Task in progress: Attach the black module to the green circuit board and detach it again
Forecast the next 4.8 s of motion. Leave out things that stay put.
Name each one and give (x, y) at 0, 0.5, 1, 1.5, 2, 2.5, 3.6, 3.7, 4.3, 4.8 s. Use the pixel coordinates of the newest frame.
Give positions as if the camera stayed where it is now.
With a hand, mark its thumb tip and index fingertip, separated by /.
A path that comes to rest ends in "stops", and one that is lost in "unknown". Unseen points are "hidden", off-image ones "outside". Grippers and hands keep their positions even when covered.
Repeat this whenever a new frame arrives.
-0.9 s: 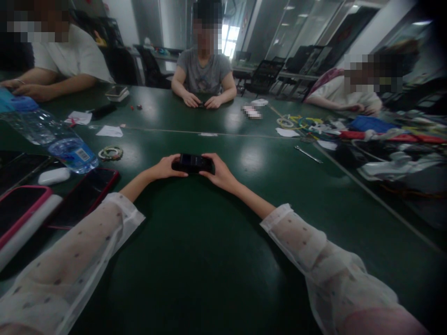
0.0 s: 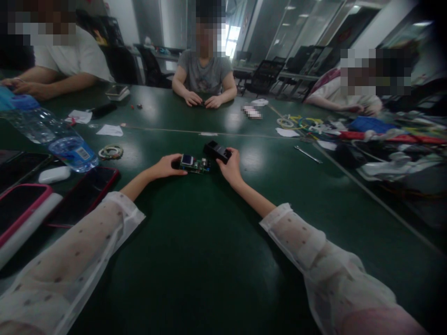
black module cover: (217, 152) (217, 153) (217, 153) (218, 153) (210, 147) (198, 159) (194, 166) stops
right hand: (219, 160)/(226, 148) (217, 160)/(227, 147) (218, 161)/(226, 149) (219, 162)/(227, 149) (213, 158)/(220, 144) (202, 169)/(205, 152) (201, 177)/(201, 161) (200, 178)/(201, 161) (204, 165)/(201, 162) (204, 167)/(202, 162)

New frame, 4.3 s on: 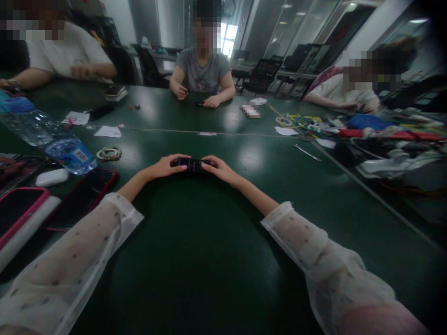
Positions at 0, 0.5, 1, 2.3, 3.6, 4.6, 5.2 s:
left hand: (186, 168)/(190, 158) (186, 168)/(190, 158) (185, 162)/(190, 158) (185, 159)/(189, 160) (184, 158)/(187, 159) (188, 180)/(184, 165) (187, 187)/(183, 170)
right hand: (202, 166)/(200, 162) (203, 168)/(201, 162) (202, 168)/(201, 162) (203, 166)/(201, 162) (198, 177)/(199, 161) (199, 178)/(199, 162) (198, 185)/(199, 167)

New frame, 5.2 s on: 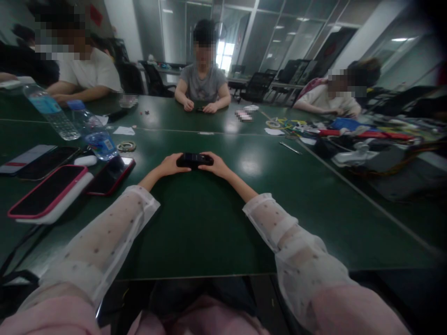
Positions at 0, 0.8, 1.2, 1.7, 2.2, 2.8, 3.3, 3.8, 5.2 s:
black module cover: (195, 159) (193, 168) (194, 169) (194, 169) (194, 168) (205, 156) (211, 160) stops
left hand: (191, 170)/(187, 158) (188, 180)/(184, 166) (188, 181)/(183, 165) (188, 180)/(182, 166) (185, 178)/(183, 164) (185, 178)/(182, 168) (185, 178)/(183, 170) (184, 177)/(184, 168) (183, 180)/(184, 165)
right hand: (199, 168)/(200, 155) (198, 178)/(200, 163) (198, 179)/(200, 164) (198, 179)/(202, 165) (199, 179)/(202, 164) (207, 165)/(211, 155) (211, 167)/(219, 158) (209, 167)/(220, 156) (213, 166)/(218, 156)

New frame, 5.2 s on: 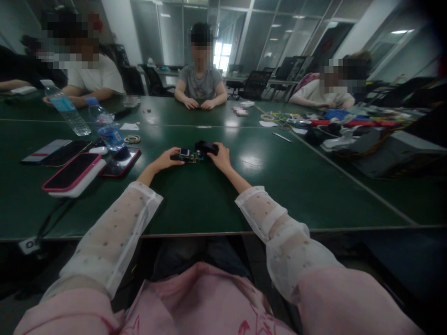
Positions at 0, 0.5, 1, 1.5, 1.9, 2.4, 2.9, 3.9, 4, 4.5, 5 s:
black module cover: (207, 148) (194, 144) (190, 154) (189, 155) (189, 155) (189, 155) (189, 155) (196, 146) (200, 143) (211, 145) (208, 147)
right hand: (210, 153)/(214, 144) (196, 149)/(200, 138) (197, 160)/(196, 148) (196, 163)/(195, 150) (196, 164)/(195, 151) (195, 164)/(195, 150) (195, 163)/(196, 150) (201, 152)/(203, 145) (204, 148)/(206, 143) (211, 151)/(219, 144) (210, 155)/(215, 145)

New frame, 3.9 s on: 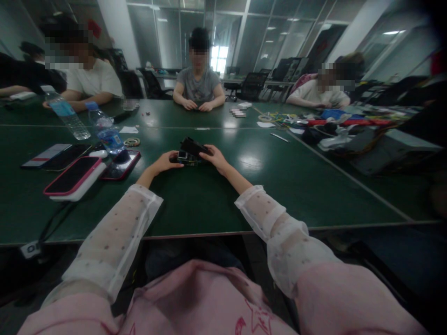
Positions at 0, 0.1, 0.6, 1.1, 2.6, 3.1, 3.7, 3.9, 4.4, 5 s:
black module cover: (195, 148) (199, 144) (210, 147) (207, 149) (204, 143) (193, 148) (192, 153) (190, 157) stops
right hand: (200, 154)/(202, 147) (203, 150)/(205, 144) (210, 152)/(217, 145) (209, 156)/(214, 146) (203, 148)/(213, 143) (195, 155)/(200, 145) (196, 161)/(200, 150) (196, 165)/(198, 153) stops

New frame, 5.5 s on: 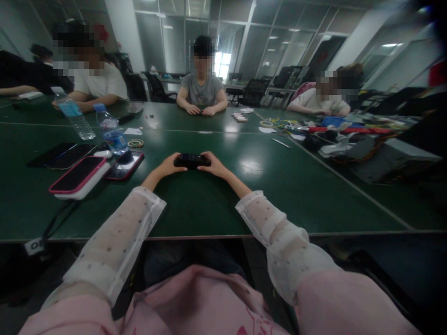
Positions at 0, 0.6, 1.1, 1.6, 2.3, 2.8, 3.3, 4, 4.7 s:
black module cover: (193, 160) (193, 160) (196, 156) (204, 145) (211, 153) stops
right hand: (199, 169)/(201, 156) (199, 167)/(202, 156) (201, 164)/(204, 154) (206, 152)/(211, 147) (211, 159)/(221, 150) stops

